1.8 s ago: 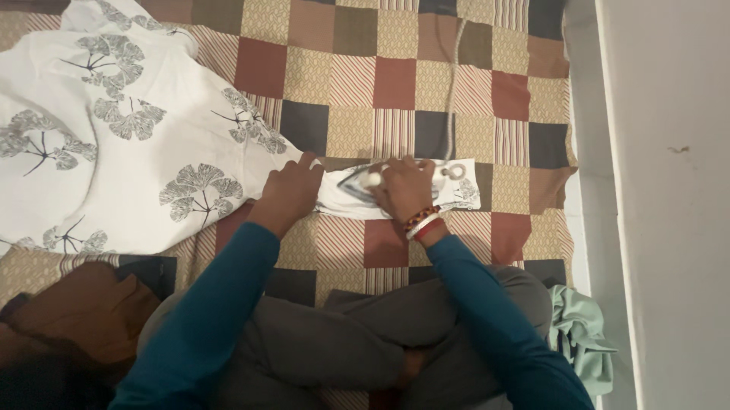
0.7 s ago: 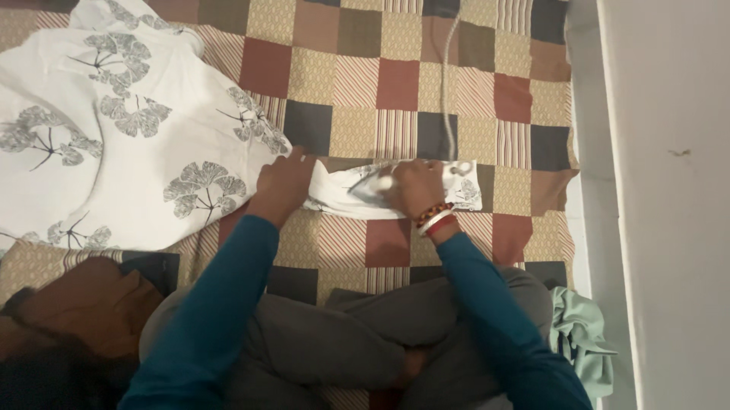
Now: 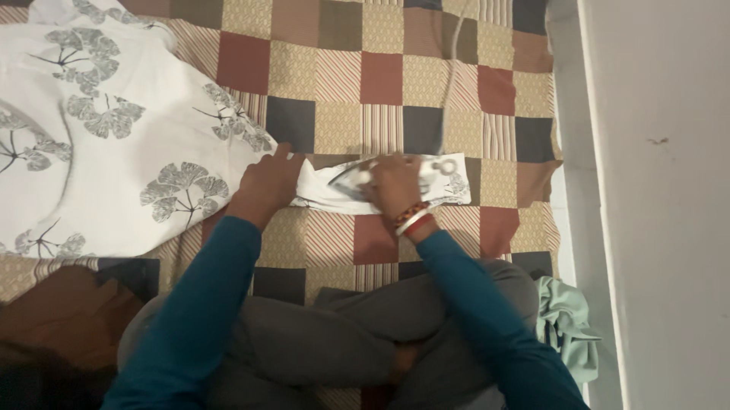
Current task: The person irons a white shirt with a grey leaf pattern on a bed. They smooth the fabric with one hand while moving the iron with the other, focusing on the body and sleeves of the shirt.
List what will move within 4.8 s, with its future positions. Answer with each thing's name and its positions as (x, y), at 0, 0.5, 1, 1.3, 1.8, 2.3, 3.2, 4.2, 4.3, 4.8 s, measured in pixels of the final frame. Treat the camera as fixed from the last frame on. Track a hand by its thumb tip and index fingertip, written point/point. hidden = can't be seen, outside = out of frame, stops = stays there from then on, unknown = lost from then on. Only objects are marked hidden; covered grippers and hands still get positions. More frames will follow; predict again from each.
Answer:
white corded clothes iron: (380, 179) (375, 177) (378, 181) (400, 171) (396, 176) (385, 181) (397, 184) (376, 186) (376, 189) (350, 178)
white shirt with grey leaf pattern: (139, 148) (140, 148) (143, 149) (139, 147) (129, 155) (130, 150) (136, 163) stops
left hand: (290, 180)/(299, 160) (289, 179)/(299, 160) (284, 176)/(288, 166) (256, 203)/(258, 192) (250, 165)/(260, 140) (258, 147)/(261, 127) (219, 200)/(220, 197) (291, 174)/(286, 161) (281, 167)/(279, 166) (260, 157)/(264, 158)
right hand: (363, 188)/(369, 176) (359, 185)/(365, 174) (363, 188)/(366, 175) (378, 177)/(386, 163) (373, 184)/(378, 171) (365, 190)/(371, 176) (380, 191)/(383, 178) (355, 194)/(367, 185) (358, 198)/(368, 186) (326, 186)/(334, 173)

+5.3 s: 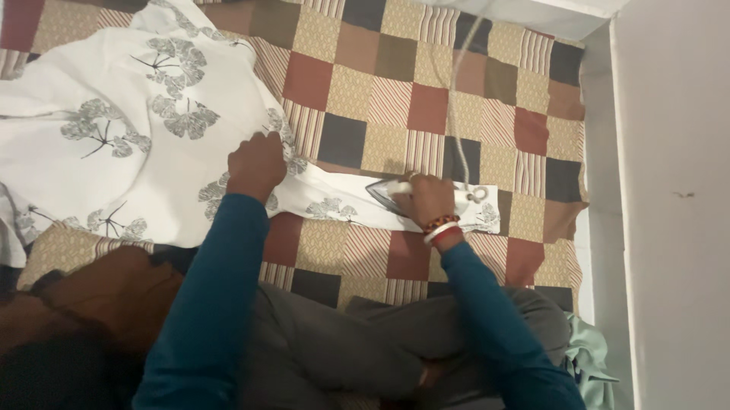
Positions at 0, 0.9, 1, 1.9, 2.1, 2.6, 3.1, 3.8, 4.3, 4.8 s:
white corded clothes iron: (415, 194) (413, 194) (400, 192) (428, 199) (388, 192) (432, 202) (367, 185) (382, 189) (383, 184) (378, 190)
left hand: (277, 156)/(274, 145) (285, 161)/(284, 157) (287, 161)/(286, 158) (292, 163)/(292, 162) (293, 164)/(293, 163) (297, 161)/(296, 162) (298, 163)/(299, 163) (307, 163)/(306, 163) stops
right hand: (389, 196)/(400, 184) (389, 194)/(397, 183) (378, 193)/(385, 181) (406, 199)/(412, 188) (367, 198)/(374, 185) (410, 203)/(415, 191) (350, 185)/(359, 175) (359, 192)/(370, 179) stops

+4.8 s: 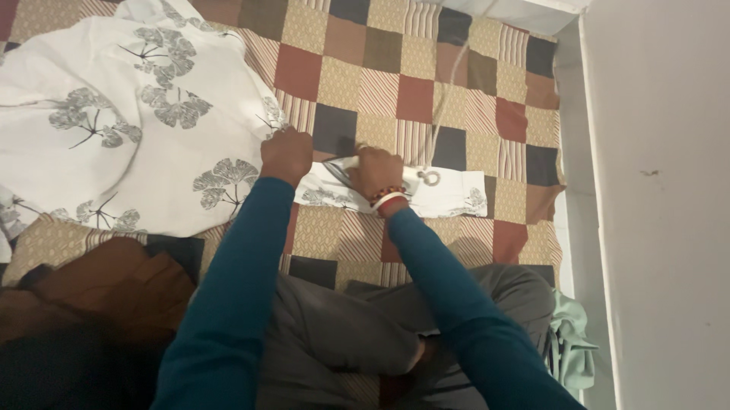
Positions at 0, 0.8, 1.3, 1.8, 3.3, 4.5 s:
white corded clothes iron: (370, 173) (403, 178) (420, 182) (419, 185) (408, 209) (422, 212)
left hand: (300, 148)/(302, 149) (305, 156)/(306, 157) (345, 204)/(345, 206) (339, 220)/(337, 224) (337, 209)/(334, 208) (355, 223)/(356, 225)
right hand: (349, 172)/(357, 159) (382, 180)/(391, 169) (398, 182)/(406, 169) (396, 183)/(406, 169) (388, 214)/(393, 200) (397, 217)/(405, 203)

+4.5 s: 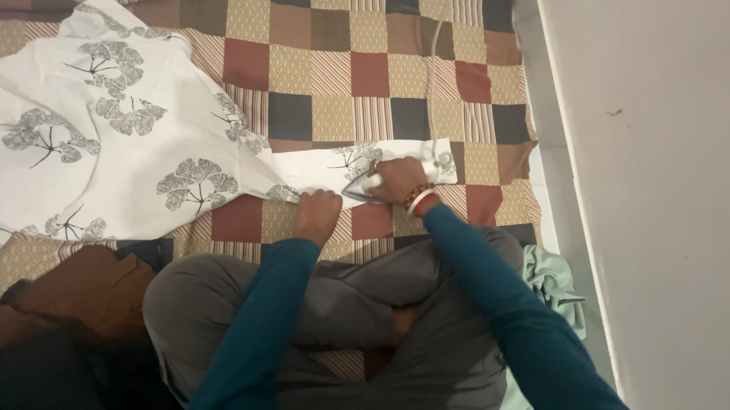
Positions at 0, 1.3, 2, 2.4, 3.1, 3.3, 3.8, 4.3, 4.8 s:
white corded clothes iron: (390, 182) (355, 181) (349, 173) (372, 167) (500, 122) (513, 156) stops
white shirt with grey leaf pattern: (156, 143) (163, 149) (164, 153) (159, 148) (160, 146) (159, 147) (156, 144) (154, 137) (171, 132)
left hand: (329, 205)/(331, 207) (243, 191)/(244, 176) (244, 187)/(245, 178) (241, 187)/(243, 177) (244, 186)/(245, 176) (243, 185)/(245, 176) (243, 182)/(243, 174) (237, 141)/(237, 126) (250, 90)/(245, 86)
right hand: (366, 191)/(372, 177) (335, 188)/(339, 172) (325, 177)/(333, 162) (353, 178)/(357, 163) (499, 111)/(515, 110) (504, 134)/(522, 133) (438, 148)/(442, 131) (458, 175)/(467, 165) (470, 190)/(474, 177)

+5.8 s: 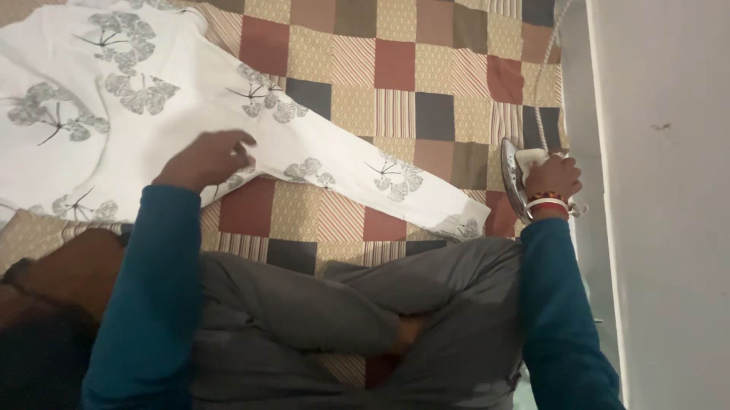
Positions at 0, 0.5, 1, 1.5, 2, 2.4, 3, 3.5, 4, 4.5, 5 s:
white corded clothes iron: (528, 179) (481, 184) (331, 169) (318, 153) (315, 135) (312, 137) (299, 141) (304, 154) (317, 158) (313, 165) (307, 163)
white shirt with grey leaf pattern: (167, 128) (161, 131) (158, 133) (156, 134) (152, 133) (153, 137) (155, 133) stops
left hand: (252, 156)/(252, 141) (273, 171)/(283, 157) (245, 158)/(248, 156) (238, 137)/(242, 137) (238, 132)/(243, 135) (241, 122)/(244, 104) (232, 120)/(230, 85) (235, 111)/(234, 76) (240, 113)/(239, 82) (242, 115)/(241, 86) (244, 115)/(244, 87)
right hand: (529, 168)/(552, 162) (481, 180)/(480, 169) (328, 166)/(314, 152) (309, 148)/(304, 131) (300, 121)/(317, 118) (298, 123)/(316, 119) (287, 132)/(298, 119) (291, 150)/(305, 139) (305, 159)/(317, 147) (304, 167)/(306, 151) (296, 166)/(304, 153)

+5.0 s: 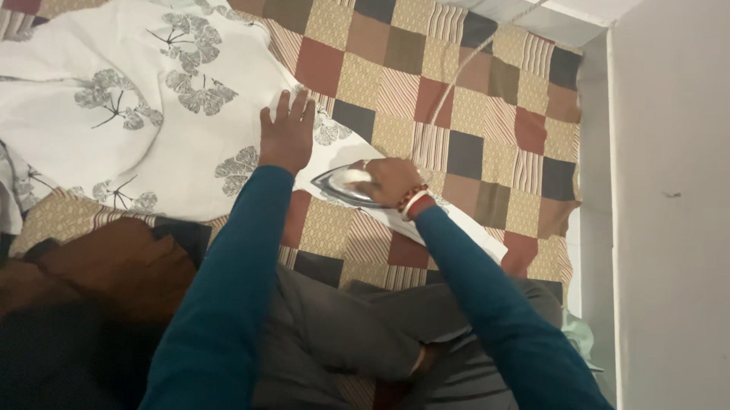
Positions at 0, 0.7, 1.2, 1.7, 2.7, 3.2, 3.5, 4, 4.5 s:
white corded clothes iron: (362, 183) (372, 173) (371, 185) (361, 169) (354, 160) (380, 169) (364, 177) (360, 167) (366, 155)
right hand: (352, 185)/(358, 173) (359, 169)/(367, 160) (360, 186)/(363, 171) (351, 169)/(360, 159) (341, 154)/(356, 149) (366, 160)/(379, 154) (351, 172)/(365, 162) (347, 162)/(361, 153) (355, 144)/(373, 143)

